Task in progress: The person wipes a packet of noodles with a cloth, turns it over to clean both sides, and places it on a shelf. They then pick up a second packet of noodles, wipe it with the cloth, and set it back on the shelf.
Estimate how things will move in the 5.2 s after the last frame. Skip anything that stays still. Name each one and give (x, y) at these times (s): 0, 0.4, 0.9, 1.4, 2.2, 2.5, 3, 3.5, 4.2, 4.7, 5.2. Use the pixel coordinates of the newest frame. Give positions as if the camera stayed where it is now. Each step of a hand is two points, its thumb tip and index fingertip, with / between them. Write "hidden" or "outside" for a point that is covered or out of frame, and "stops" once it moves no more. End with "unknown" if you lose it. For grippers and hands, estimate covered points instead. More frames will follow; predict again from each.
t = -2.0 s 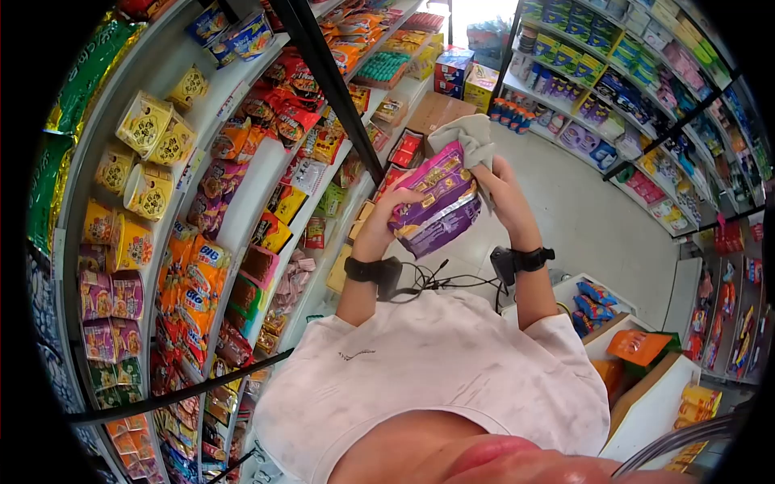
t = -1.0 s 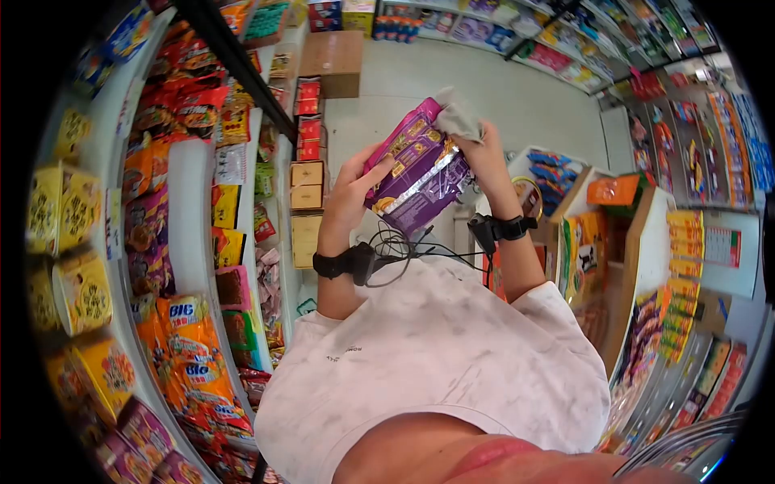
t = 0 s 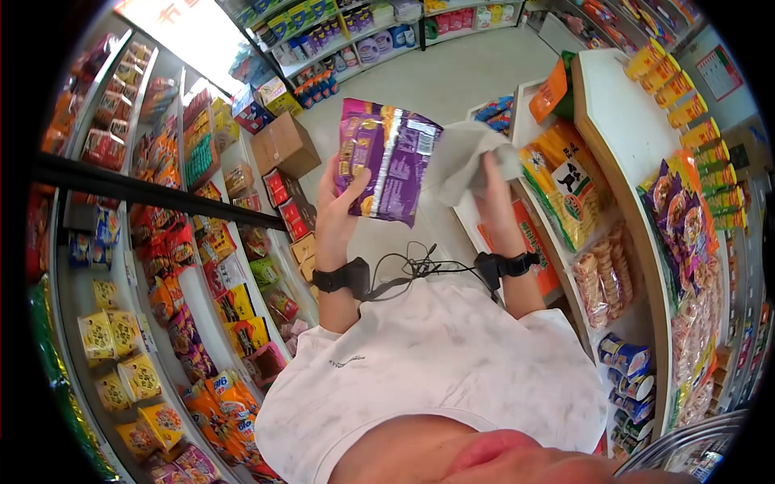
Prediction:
purple instant noodle packet: (385, 161) (502, 170) (535, 146) (541, 186) (674, 281) (718, 263) (716, 263) (707, 247) stops
grey cleaning cloth: (466, 160) (559, 175) (541, 198) (562, 261) (667, 336) (699, 293) (707, 289) (595, 206) (536, 212) (536, 215) (528, 211)
left hand: (367, 170)/(358, 149) (495, 176)/(486, 148) (530, 164)/(541, 157) (507, 158)/(526, 154) (689, 267)/(688, 258) (708, 270)/(725, 253) (698, 294)/(725, 280) (586, 202)/(602, 187) (536, 212)/(540, 195) (537, 217)/(543, 199) (514, 213)/(526, 192)
right hand: (485, 151)/(469, 145) (552, 174)/(547, 164) (533, 204)/(560, 178) (566, 234)/(563, 214) (680, 322)/(679, 311) (715, 295)/(713, 287) (691, 292)/(700, 294) (587, 329)/(581, 328) (523, 334)/(517, 326) (527, 329)/(519, 322) (514, 320)/(509, 303)

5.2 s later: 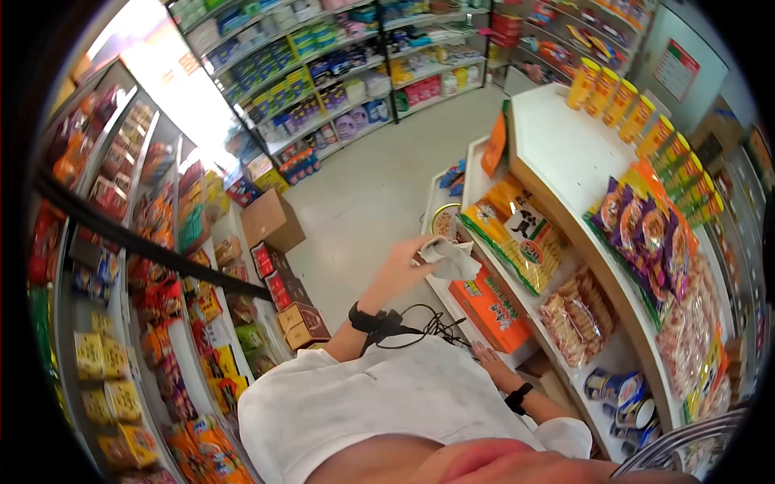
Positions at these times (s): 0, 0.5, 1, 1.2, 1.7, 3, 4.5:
grey cleaning cloth: (449, 258) (431, 257) (469, 307) (458, 337) (477, 354) (470, 348) (468, 349)
left hand: (435, 261)/(444, 240) (423, 265)/(421, 245) (461, 307)/(475, 287) (459, 322)/(466, 330) (471, 362)/(471, 351) stops
right hand: (479, 371)/(472, 355) (472, 362)/(466, 346) (496, 362)/(483, 341) (496, 361)/(482, 346) (490, 367)/(481, 354) (487, 368)/(477, 354) (491, 373)/(487, 354)

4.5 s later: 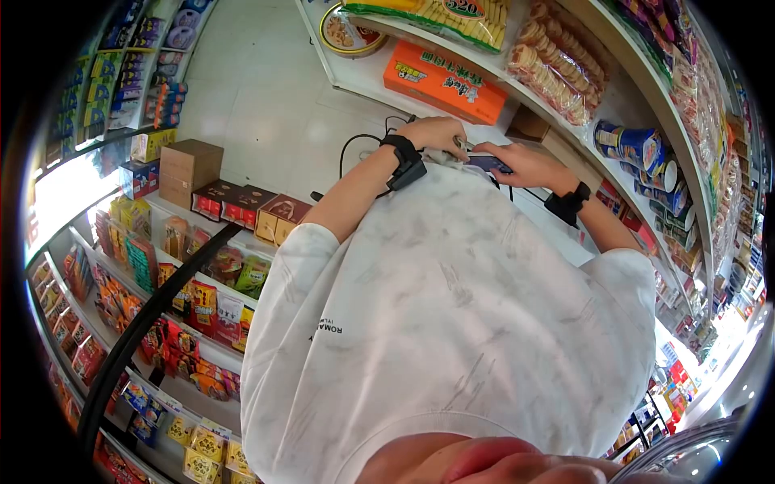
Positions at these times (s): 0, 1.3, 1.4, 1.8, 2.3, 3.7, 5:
grey cleaning cloth: (451, 151) (406, 116) (405, 112) (384, 109) (335, 135) (193, 352) (202, 370)
left hand: (465, 162)/(458, 143) (426, 115)/(430, 99) (422, 111)/(425, 94) (397, 106)/(399, 89) (347, 127)/(351, 106) (212, 361)/(199, 370) (257, 395)/(254, 390)
right hand: (496, 173)/(479, 151) (470, 158)/(458, 154) (470, 160)/(458, 154) (462, 163)/(460, 157) (448, 172)/(456, 170) (199, 345)/(189, 339) (189, 370)/(199, 368)

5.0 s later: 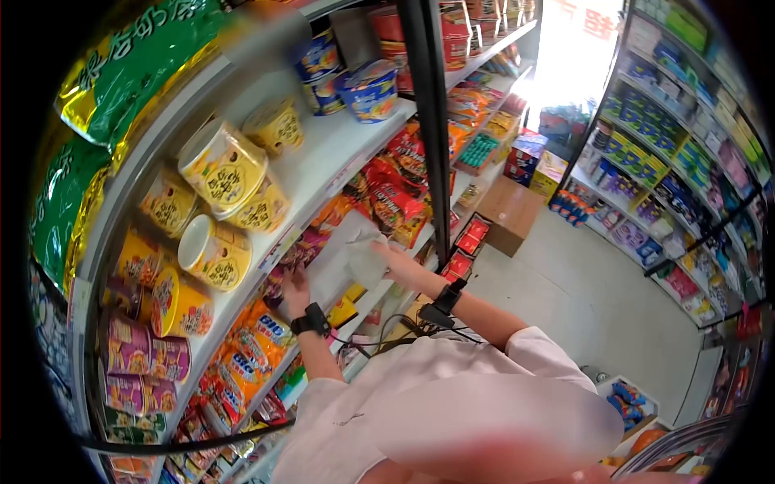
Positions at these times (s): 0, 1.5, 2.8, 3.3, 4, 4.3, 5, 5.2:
purple instant noodle packet: (294, 260) (443, 317) (608, 459) (577, 446) (585, 444) (581, 469) outside outside
grey cleaning cloth: (364, 258) (503, 330) outside outside (552, 461) outside outside outside
left hand: (285, 268)/(291, 263) (414, 316)/(423, 304) (606, 454)/(616, 434) (579, 424)/(588, 411) (575, 427)/(586, 443) (584, 461)/(596, 467) outside outside
right hand: (375, 243)/(365, 244) (493, 339)/(499, 324) outside/(621, 480) (581, 483)/(597, 472) (518, 463)/(552, 454) outside/(600, 482) outside outside

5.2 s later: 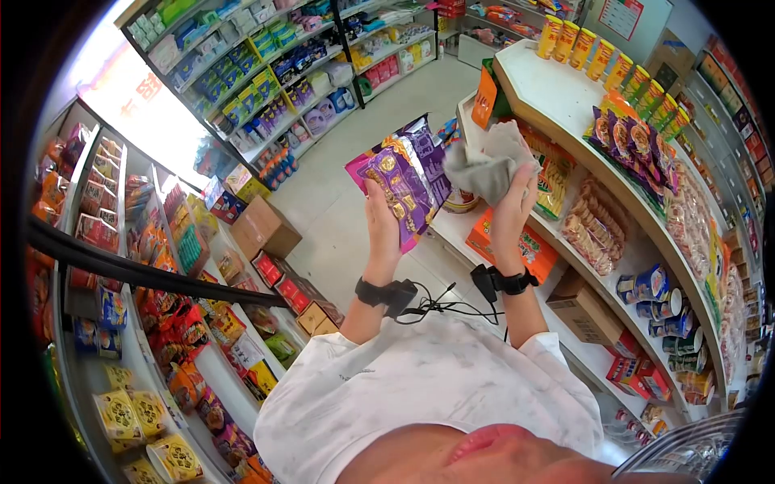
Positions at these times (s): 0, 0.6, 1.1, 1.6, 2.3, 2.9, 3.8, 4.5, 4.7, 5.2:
purple instant noodle packet: (403, 179) (447, 199) (434, 185) (459, 189) (406, 171) (425, 200) (470, 158) (408, 199) (418, 199) (446, 204)
grey cleaning cloth: (488, 162) (500, 149) (491, 158) (425, 184) (410, 215) (472, 162) (500, 197) (430, 210) (475, 191) (504, 202)
left hand: (366, 177)/(404, 165) (423, 182)/(444, 187) (446, 192)/(437, 167) (453, 225)/(446, 186) (369, 175)/(401, 165) (385, 178)/(418, 173) (393, 171)/(400, 160) (409, 223)/(418, 193) (415, 217)/(418, 189) (443, 201)/(434, 186)
right hand: (523, 166)/(508, 148) (493, 150)/(481, 148) (475, 174)/(486, 150) (419, 205)/(415, 178) (408, 241)/(397, 200) (468, 158)/(461, 147) (477, 200)/(490, 173) (420, 232)/(420, 191) (468, 190)/(451, 183) (486, 205)/(485, 210)

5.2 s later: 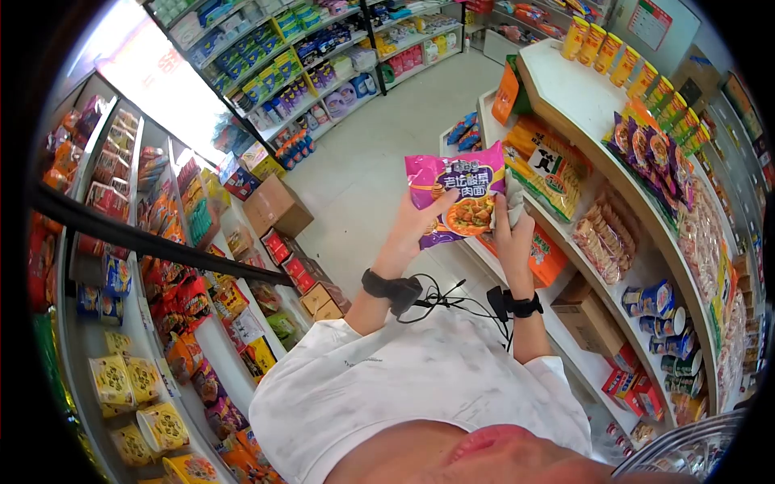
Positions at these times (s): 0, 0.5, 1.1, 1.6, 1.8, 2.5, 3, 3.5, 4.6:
purple instant noodle packet: (455, 194) (481, 205) (547, 220) (558, 192) (558, 179) (528, 172) (517, 141) (566, 164) (653, 144)
grey cleaning cloth: (515, 197) (563, 198) (608, 211) (600, 222) (594, 221) (557, 170) (586, 190) (593, 202) (706, 195)
left hand: (452, 190)/(444, 174) (479, 209)/(470, 190) (531, 191)/(532, 194) (550, 180)/(543, 173) (546, 160)/(543, 156) (533, 167)/(534, 164) (503, 116)/(509, 117) (552, 133)/(557, 134) (644, 121)/(636, 118)
right hand: (496, 198)/(494, 204) (557, 191)/(549, 195) (594, 206)/(588, 205) (591, 216)/(588, 210) (584, 217)/(580, 214) (544, 172)/(554, 164) (597, 183)/(587, 179) (579, 187)/(584, 183) (700, 185)/(709, 184)

